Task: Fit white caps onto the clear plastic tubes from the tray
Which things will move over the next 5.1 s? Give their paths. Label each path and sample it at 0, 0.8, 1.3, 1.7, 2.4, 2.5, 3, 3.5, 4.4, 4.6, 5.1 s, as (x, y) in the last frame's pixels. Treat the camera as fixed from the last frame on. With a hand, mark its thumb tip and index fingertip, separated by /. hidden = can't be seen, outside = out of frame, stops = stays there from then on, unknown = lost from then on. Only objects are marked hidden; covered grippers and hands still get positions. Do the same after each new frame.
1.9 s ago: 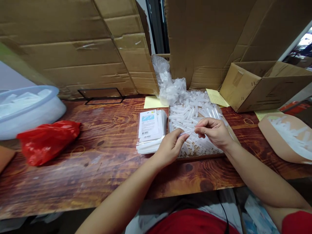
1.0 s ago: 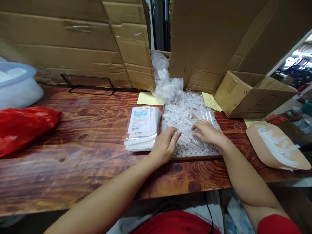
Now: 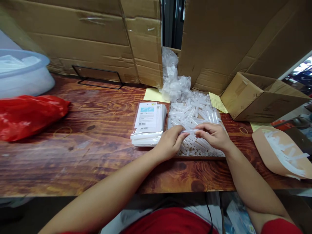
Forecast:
clear plastic tube: (189, 131) (188, 130) (194, 126) (215, 120) hidden hidden hidden hidden hidden hidden hidden
clear plastic tube: hidden hidden hidden hidden (185, 135) (184, 134) (188, 128) (189, 135) (189, 130) (188, 129) (189, 133)
left hand: (188, 133)/(184, 138) (188, 131)/(184, 140) (188, 133)/(186, 128) (177, 144)/(184, 144) (186, 140)/(185, 137) (188, 136)/(183, 134) (186, 128)/(178, 130) (189, 135)/(184, 137) (186, 128)/(178, 131) (187, 128)/(177, 132) (188, 131)/(182, 135)
right hand: (196, 131)/(196, 136) (193, 132)/(195, 135) (202, 122)/(203, 126) (207, 121)/(208, 117) (193, 145)/(190, 147) (193, 143)/(190, 144) (196, 129)/(201, 126) (193, 136)/(192, 135) (197, 129)/(202, 126) (195, 129)/(199, 126) (197, 118)/(193, 118)

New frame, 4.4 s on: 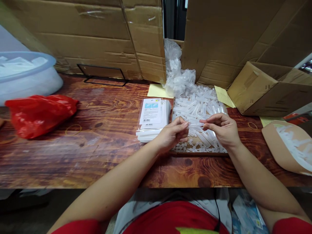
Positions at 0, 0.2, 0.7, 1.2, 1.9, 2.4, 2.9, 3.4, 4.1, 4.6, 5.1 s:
clear plastic tube: (195, 125) (194, 125) (195, 128) (194, 139) (191, 126) (198, 128) (200, 131) (198, 131) (198, 136) (197, 134) (197, 133)
left hand: (192, 123)/(183, 127) (193, 123)/(182, 128) (194, 127)/(188, 131) (196, 139)/(191, 140) (186, 123)/(182, 128) (193, 125)/(186, 130) (196, 129)/(189, 131) (195, 128)/(187, 131) (200, 132)/(188, 139) (202, 137)/(193, 144) (197, 133)/(190, 137)
right hand: (203, 125)/(208, 122) (201, 124)/(205, 121) (203, 113)/(198, 113) (180, 106)/(176, 107) (205, 111)/(204, 106) (206, 131)/(202, 126) (206, 132)/(203, 130) (205, 133)/(204, 131) unknown

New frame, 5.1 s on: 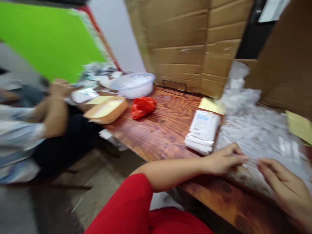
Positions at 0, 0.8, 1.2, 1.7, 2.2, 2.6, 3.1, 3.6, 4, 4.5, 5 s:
clear plastic tube: (253, 161) (293, 144) hidden hidden hidden hidden hidden hidden hidden hidden hidden
left hand: (255, 161)/(242, 161) (238, 159)/(238, 158) (238, 161)/(237, 164) (237, 162)/(234, 165) (237, 161)/(234, 165) (237, 162)/(234, 166) (237, 162)/(235, 166) (237, 163)/(234, 166) (237, 161)/(233, 165) (237, 152)/(237, 154) (227, 148)/(234, 145)
right hand: (259, 167)/(255, 167) (291, 145)/(290, 140) (260, 125)/(261, 118) (264, 121)/(273, 124) (273, 125)/(270, 120) (277, 121)/(276, 120) (248, 117)/(252, 109) (247, 116)/(250, 109) (267, 112)/(266, 108) (291, 185)/(289, 180) (269, 173)/(267, 166)

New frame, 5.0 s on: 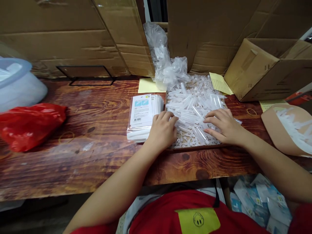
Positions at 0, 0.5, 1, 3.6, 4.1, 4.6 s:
clear plastic tube: hidden hidden (180, 118) (185, 126) (184, 127) (181, 124)
left hand: (173, 126)/(178, 120) (176, 122)/(181, 121) (178, 119)/(181, 114) (185, 129)/(186, 127) (185, 129)/(186, 127) (182, 125)/(183, 123)
right hand: (204, 130)/(203, 125) (191, 138)/(187, 141) (192, 131)/(190, 130) unknown

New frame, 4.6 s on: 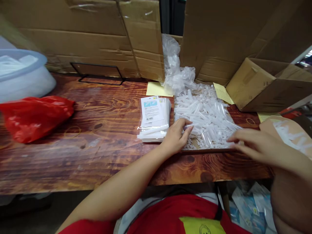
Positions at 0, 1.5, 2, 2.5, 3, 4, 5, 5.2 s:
clear plastic tube: (190, 126) (194, 126) (200, 125) (199, 127) (225, 111) hidden hidden hidden
left hand: (191, 127)/(191, 126) (194, 126)/(189, 126) (197, 128)/(192, 127) (196, 128)/(190, 130) (195, 130)/(193, 122) (189, 132)/(193, 128) (201, 134)/(197, 133) (201, 135)/(196, 133)

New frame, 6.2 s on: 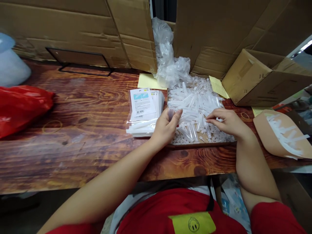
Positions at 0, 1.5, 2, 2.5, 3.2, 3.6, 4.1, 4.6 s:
clear plastic tube: (182, 116) (188, 123) (190, 124) (189, 123) (225, 95) hidden hidden hidden
clear plastic tube: (172, 114) (176, 117) (177, 116) (175, 116) (182, 116) (180, 114) (179, 119) hidden
left hand: (183, 109)/(175, 119) (186, 116)/(178, 124) (189, 115)/(180, 123) (189, 114)/(182, 121) (187, 117)/(182, 121) (185, 115)/(185, 118) (189, 119)/(180, 118) unknown
right hand: (208, 120)/(207, 122) (191, 126)/(190, 124) (192, 126)/(192, 127) (191, 126)/(192, 124) (227, 96)/(230, 97) (207, 124)/(206, 124) (200, 131)/(197, 133) (200, 121)/(198, 117)

